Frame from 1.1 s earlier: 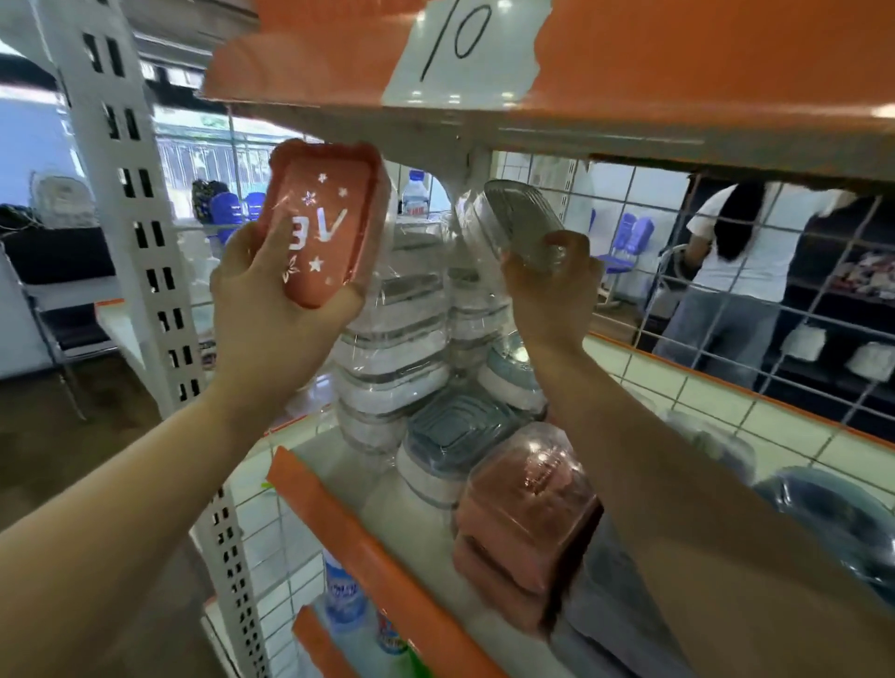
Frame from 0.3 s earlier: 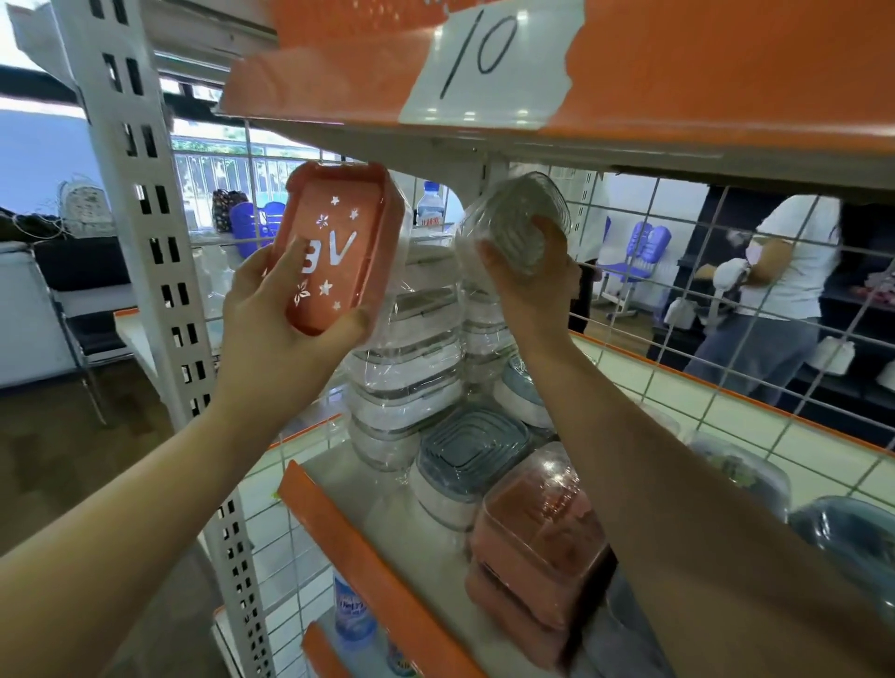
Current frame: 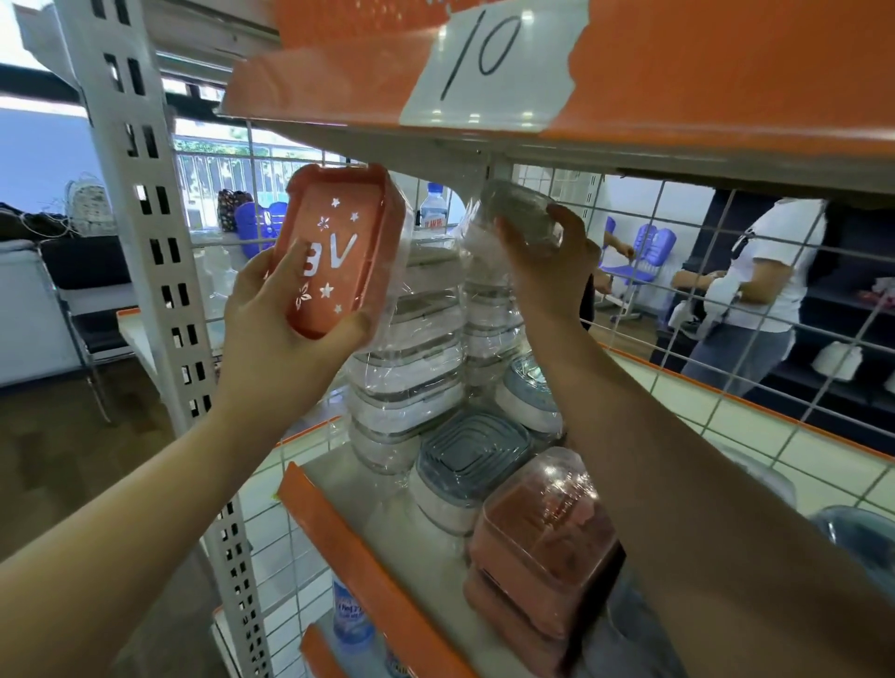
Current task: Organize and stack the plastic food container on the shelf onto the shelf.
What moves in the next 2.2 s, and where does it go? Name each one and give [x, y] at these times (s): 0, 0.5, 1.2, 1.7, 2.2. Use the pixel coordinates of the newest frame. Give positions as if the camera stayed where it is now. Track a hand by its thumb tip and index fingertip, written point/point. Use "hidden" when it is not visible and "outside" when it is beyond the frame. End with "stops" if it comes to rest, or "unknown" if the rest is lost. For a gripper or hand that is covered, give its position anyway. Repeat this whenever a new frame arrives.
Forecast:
wrapped clear container with gray lid: [515, 221] [505, 217] [496, 218] [502, 221] [502, 223]
right hand: [493, 214]/[542, 204] [489, 225]/[531, 199] [462, 235]/[467, 208] [469, 249]/[472, 213] [478, 259]/[487, 213]

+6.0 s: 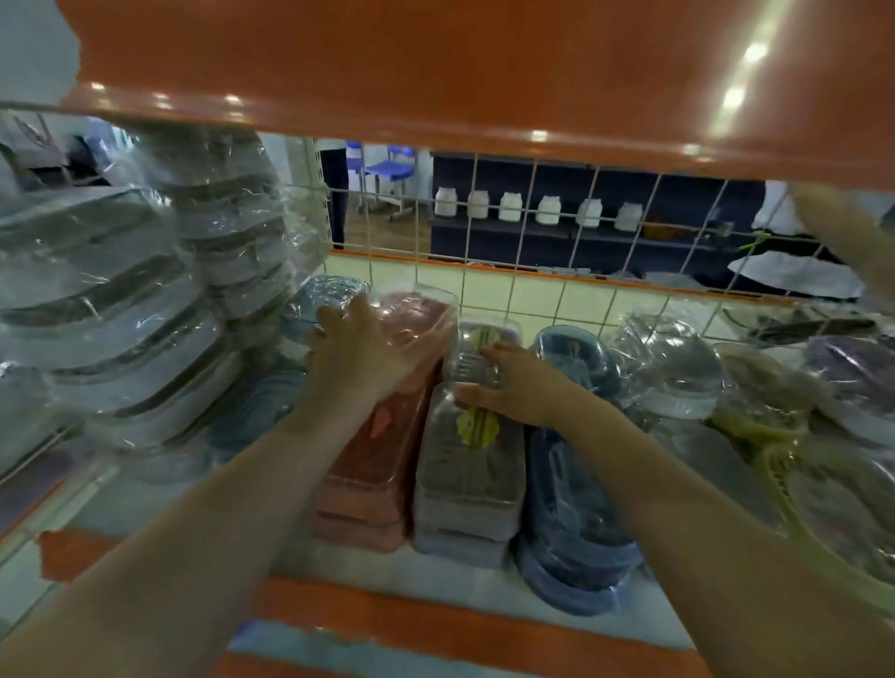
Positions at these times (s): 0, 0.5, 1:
left hand: [445, 329]/[364, 294] [415, 367]/[405, 299] [420, 351]/[425, 297]
right hand: [451, 391]/[457, 358] [448, 388]/[471, 342] [449, 387]/[472, 339]

